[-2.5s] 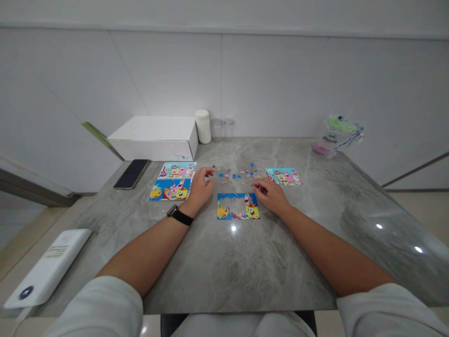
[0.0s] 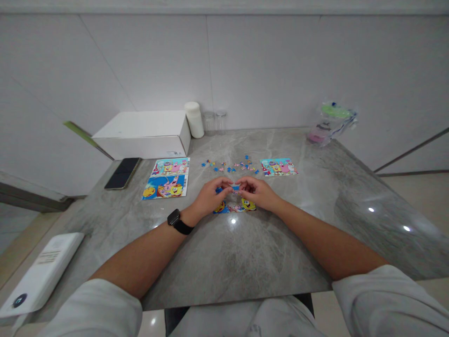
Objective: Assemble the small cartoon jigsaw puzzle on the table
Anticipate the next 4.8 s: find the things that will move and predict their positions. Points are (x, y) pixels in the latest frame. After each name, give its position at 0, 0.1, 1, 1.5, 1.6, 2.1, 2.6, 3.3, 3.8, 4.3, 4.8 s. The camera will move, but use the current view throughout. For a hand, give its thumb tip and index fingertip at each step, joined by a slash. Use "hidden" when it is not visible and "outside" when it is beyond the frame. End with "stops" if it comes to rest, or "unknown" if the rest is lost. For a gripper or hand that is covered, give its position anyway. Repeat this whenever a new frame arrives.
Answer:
small pink patterned jigsaw piece: (239, 185) (239, 185) (238, 189) (247, 189) (247, 189) (245, 190) (246, 188) (244, 189) (240, 194) stops
left hand: (232, 189)/(233, 185) (230, 187)/(232, 184) (235, 192)/(234, 195) (242, 213)/(245, 208) (242, 215)/(246, 210) (243, 217)/(246, 211) (242, 217)/(247, 211) (232, 197)/(236, 194) (225, 196)/(233, 195) (227, 197)/(232, 198) (234, 200)/(235, 200)
right hand: (238, 194)/(235, 186) (239, 191)/(236, 184) (237, 193)/(235, 190) (247, 191)/(247, 191) (246, 191)/(246, 191) (247, 192)/(245, 192) (246, 190)/(245, 191) (244, 192)/(244, 193) (241, 197)/(240, 199) stops

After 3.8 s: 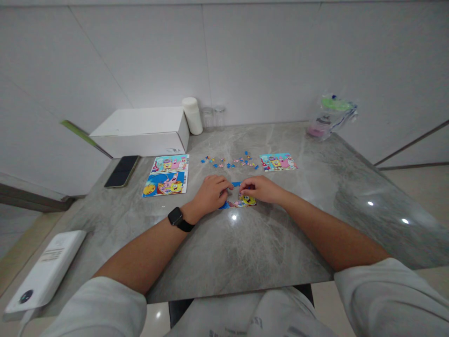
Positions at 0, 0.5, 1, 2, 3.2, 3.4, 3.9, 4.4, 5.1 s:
small pink patterned jigsaw piece: (240, 190) (240, 194) (239, 192) (239, 202) (239, 202) (239, 202) hidden hidden hidden
left hand: (225, 192)/(233, 191) (227, 193)/(232, 194) (235, 195)/(235, 195) (215, 174)/(214, 177) (210, 175)/(209, 175) stops
right hand: (241, 192)/(240, 195) (241, 195)/(239, 197) (239, 193)/(239, 194) (250, 177)/(246, 175) (253, 173)/(250, 172) (255, 171)/(251, 169) (263, 162)/(260, 161) (257, 162)/(253, 162) (249, 163)/(252, 162)

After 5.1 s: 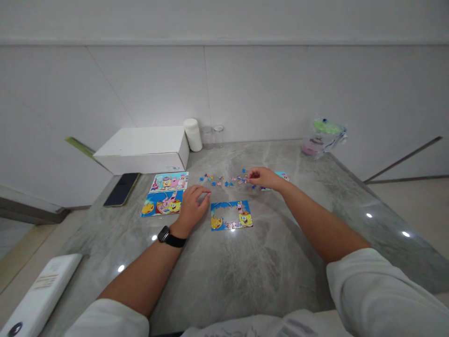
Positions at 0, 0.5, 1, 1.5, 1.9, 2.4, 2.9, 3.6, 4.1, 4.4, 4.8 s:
orange and pink jigsaw piece: (248, 179) (223, 196) (211, 191) (224, 194) (232, 203) (239, 202) (237, 205) stops
left hand: (208, 194)/(210, 194) (215, 198)/(217, 200) (209, 194)/(208, 199) (212, 197)/(212, 201) (228, 205)/(227, 207) (229, 204)/(229, 207) (233, 205)/(233, 208) (229, 208)/(228, 209) stops
right hand: (246, 183)/(250, 181) (223, 199)/(225, 197) (213, 197)/(215, 191) (224, 200)/(226, 194) (232, 205)/(233, 199) (239, 205)/(237, 200) (241, 210)/(234, 204) (237, 206)/(238, 202) (241, 204)/(238, 202) (238, 207)/(235, 204) (237, 207)/(237, 205)

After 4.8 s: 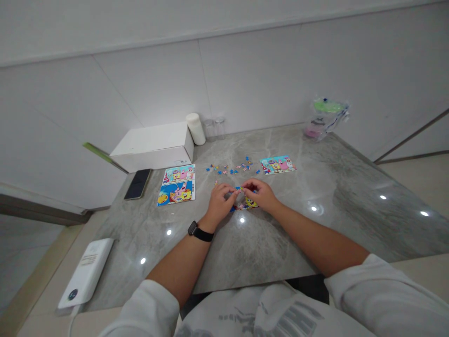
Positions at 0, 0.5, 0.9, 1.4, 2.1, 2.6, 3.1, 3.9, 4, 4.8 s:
orange and pink jigsaw piece: (241, 188) (245, 185) (246, 186) (241, 191) (241, 191) (248, 183) (257, 183) (262, 181) (261, 182) hidden
left hand: (238, 192)/(237, 194) (229, 188)/(232, 186) (232, 190)/(234, 189) (237, 192)/(237, 194) (237, 192)/(238, 195) (233, 190)/(236, 191) (232, 192)/(236, 190) (230, 190)/(234, 189) (224, 186)/(227, 184) (209, 180)/(211, 176)
right hand: (242, 190)/(242, 189) (246, 186)/(246, 185) (245, 187)/(247, 186) (242, 192)/(243, 191) (241, 194)/(240, 194) (248, 184)/(248, 184) (257, 184)/(257, 185) (263, 184)/(262, 183) (262, 184)/(261, 182) (254, 174)/(250, 173)

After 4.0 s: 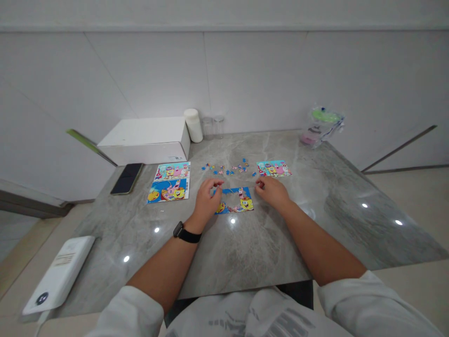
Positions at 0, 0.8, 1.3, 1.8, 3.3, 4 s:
yellow patterned jigsaw piece: (215, 172) (215, 172) (215, 172) (213, 169) (239, 187) (235, 192)
left hand: (219, 187)/(223, 184) (204, 180)/(206, 175) (204, 180)/(205, 174) (203, 178)/(205, 173) (227, 191)/(228, 191) (229, 194)/(230, 196)
right hand: (257, 187)/(257, 185) (250, 177)/(247, 175) (218, 165)/(214, 164) (216, 170)/(212, 169) (239, 190)/(238, 186) (235, 194)/(234, 193)

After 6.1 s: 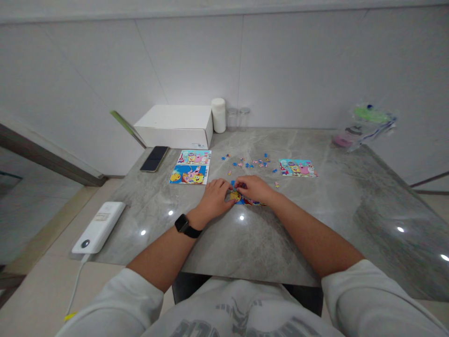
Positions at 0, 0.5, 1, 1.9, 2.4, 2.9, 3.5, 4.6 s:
left hand: (235, 199)/(233, 190) (236, 201)/(235, 193) (236, 201)/(236, 195) (234, 193)/(233, 185) (219, 190)/(225, 175) (221, 190)/(226, 175) (221, 188)/(225, 173) (221, 186)/(222, 171)
right hand: (239, 189)/(235, 190) (239, 190)/(235, 190) (249, 169)/(246, 169) (273, 148)/(271, 143) (263, 159)/(260, 155) (242, 163)/(241, 162) (224, 159)/(221, 158) (225, 163)/(224, 162)

